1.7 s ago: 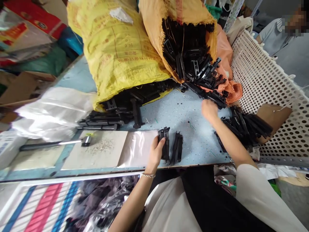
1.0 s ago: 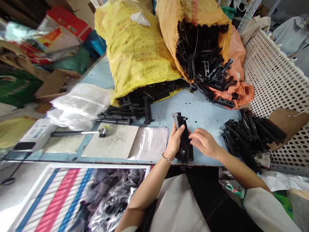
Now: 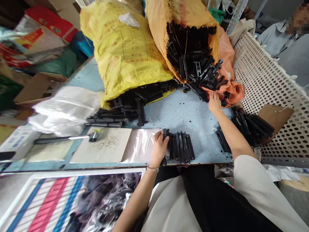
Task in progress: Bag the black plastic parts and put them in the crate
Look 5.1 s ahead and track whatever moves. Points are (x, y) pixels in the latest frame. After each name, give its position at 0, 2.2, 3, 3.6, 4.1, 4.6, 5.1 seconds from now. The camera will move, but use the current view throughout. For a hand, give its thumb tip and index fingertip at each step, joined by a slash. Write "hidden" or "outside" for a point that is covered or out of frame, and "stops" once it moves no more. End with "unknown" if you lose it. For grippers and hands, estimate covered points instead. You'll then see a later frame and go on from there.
black plastic parts set: (168, 144) (180, 143) stops
black plastic parts set: (220, 100) (166, 144) (170, 143) stops
black plastic parts set: hidden (195, 94) (185, 100) (177, 94) (167, 120) (158, 148) (161, 147)
left hand: (167, 137)/(166, 135) (167, 135)/(165, 126) (182, 98)/(182, 101) (179, 90)/(178, 92) (170, 113)/(173, 117) (157, 139)/(162, 140) (158, 140)/(166, 143)
right hand: (208, 98)/(206, 98) (195, 104)/(199, 102) (185, 111)/(185, 112) (186, 91)/(186, 94) (171, 110)/(175, 113) (166, 159)/(171, 162) (187, 145)/(184, 138)

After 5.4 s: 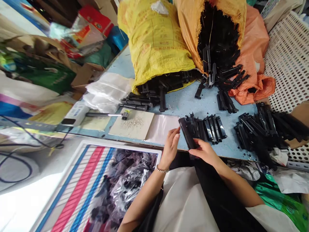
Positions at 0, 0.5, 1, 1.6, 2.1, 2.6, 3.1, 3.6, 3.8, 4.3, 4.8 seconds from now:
black plastic parts set: (195, 126) (195, 126) (195, 126) (195, 126) (195, 126) (195, 126) (195, 126) (185, 127) (183, 112) (184, 125) (174, 138)
black plastic parts set: (187, 136) (188, 133) (187, 134) (174, 140) (175, 138) (171, 133) (124, 185) (131, 188) hidden hidden hidden
clear plastic bag: (161, 128) (166, 129) (166, 129) (167, 128) (166, 129) (170, 131) (129, 185) (133, 189) hidden hidden hidden
left hand: (180, 135)/(180, 129) (165, 130)/(167, 133) (167, 128)/(165, 132) (163, 130)/(161, 130) (153, 132)/(159, 132) (167, 149)/(175, 136) (126, 187)/(134, 181) (148, 155)/(148, 154) (172, 135)/(171, 132) (168, 130)/(165, 131) (162, 131)/(164, 130)
right hand: (188, 152)/(187, 143) (190, 144)/(187, 145) (190, 144)/(187, 146) (183, 142)/(175, 150) (182, 141)/(174, 147) (176, 138)/(173, 143) (185, 129)/(176, 128) (193, 116)/(188, 116) (194, 123)/(193, 119) (191, 136)/(192, 139) (183, 147)/(183, 148)

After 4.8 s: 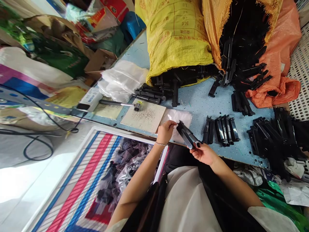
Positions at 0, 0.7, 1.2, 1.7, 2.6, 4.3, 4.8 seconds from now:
black plastic parts set: (225, 130) (225, 130) (225, 130) (225, 130) (225, 130) (205, 134) (208, 133)
black plastic parts set: (209, 130) (209, 130) (209, 130) (206, 136) (191, 134) (143, 185) hidden
black plastic parts set: (188, 135) (183, 132) (147, 180) (144, 183) hidden hidden hidden
clear plastic bag: (177, 124) (177, 125) (149, 167) (145, 182) hidden hidden hidden
clear plastic bag: hidden hidden (175, 125) (175, 125) (178, 125) (143, 183) hidden
left hand: (173, 126)/(176, 125) (173, 136)/(181, 124) (153, 180)/(160, 168) (165, 156)/(163, 161) (177, 125)/(176, 125) (161, 152)/(159, 158) (183, 127)/(181, 128)
right hand: (195, 146)/(194, 146) (186, 139)/(185, 140) (200, 141)/(199, 137) (210, 142)/(212, 139) (197, 140)/(196, 141) (210, 139)/(203, 138) (211, 140)/(210, 139)

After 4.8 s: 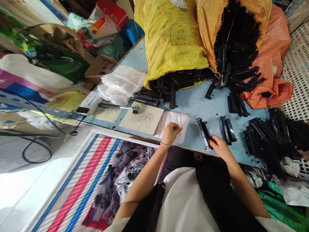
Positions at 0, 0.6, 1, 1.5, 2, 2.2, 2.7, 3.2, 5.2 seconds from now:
black plastic parts set: (228, 130) (228, 130) (228, 130) (227, 129) (216, 129) (201, 130) (194, 135) (189, 135) hidden
black plastic parts set: (204, 133) (187, 135) (190, 128) (141, 182) (146, 178) hidden hidden hidden hidden
clear plastic bag: (173, 126) (175, 126) (188, 125) (143, 183) (146, 179) hidden hidden hidden hidden
black plastic parts set: hidden hidden hidden hidden (242, 106) (242, 106) (242, 106) (242, 106) (204, 132)
left hand: (181, 128)/(179, 130) (169, 127)/(174, 125) (185, 150)/(193, 140) (149, 181)/(150, 181) (167, 147)/(166, 149) (182, 133)/(181, 132) (177, 126)/(171, 125) (175, 128)/(174, 128) (207, 126)/(203, 117)
right hand: (208, 141)/(207, 140) (192, 143)/(190, 143) (191, 138)/(191, 140) (226, 133)/(228, 127) (220, 138)/(218, 136) (206, 139)/(204, 138) (198, 142)/(194, 143) (196, 142)/(190, 142) (214, 139)/(211, 132)

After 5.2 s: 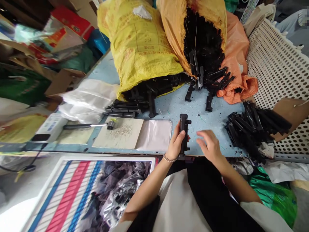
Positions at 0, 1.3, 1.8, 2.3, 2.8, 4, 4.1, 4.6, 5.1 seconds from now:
black plastic parts set: (183, 135) hidden (191, 147) stops
black plastic parts set: (210, 102) (210, 102) (183, 125) (184, 136) (177, 133) (187, 145) stops
black plastic parts set: (190, 92) (190, 92) (190, 92) (190, 92) (190, 92) (178, 138) (177, 138) (175, 136) (174, 136)
right hand: (195, 140)/(192, 134) (197, 113)/(198, 119) (193, 136)/(190, 125) (194, 127)/(194, 138) (185, 127)/(186, 132) (183, 128)/(185, 132) (184, 128)/(185, 131) (180, 157)/(187, 151) (190, 109)/(191, 110)

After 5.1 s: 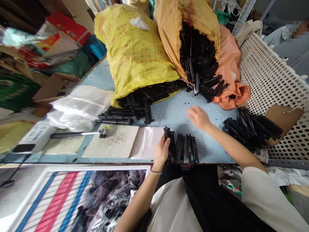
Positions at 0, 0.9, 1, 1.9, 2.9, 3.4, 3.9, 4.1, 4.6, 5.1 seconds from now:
black plastic parts set: (170, 144) (187, 148) stops
black plastic parts set: (218, 91) (191, 147) (191, 149) (173, 145) (177, 147) stops
black plastic parts set: hidden (215, 95) (215, 95) (209, 94) (183, 149) (183, 150) (174, 151) (178, 153) (171, 153) (164, 147)
left hand: (169, 138)/(168, 131) (194, 143)/(192, 143) (193, 143)/(192, 141) (168, 140)/(167, 134) (185, 149)/(184, 145) (186, 144)/(187, 147) (175, 144)/(179, 147) (179, 142)/(183, 147) (174, 148)/(178, 149) (166, 140)/(170, 142)
right hand: (186, 116)/(187, 116) (196, 136)/(197, 136) (194, 129)/(195, 136) (214, 94)/(215, 88) (194, 145)/(190, 137) (190, 143)/(190, 151) (180, 162)/(183, 168) (180, 174)/(186, 169) (177, 173)/(183, 171) (193, 148)/(192, 140)

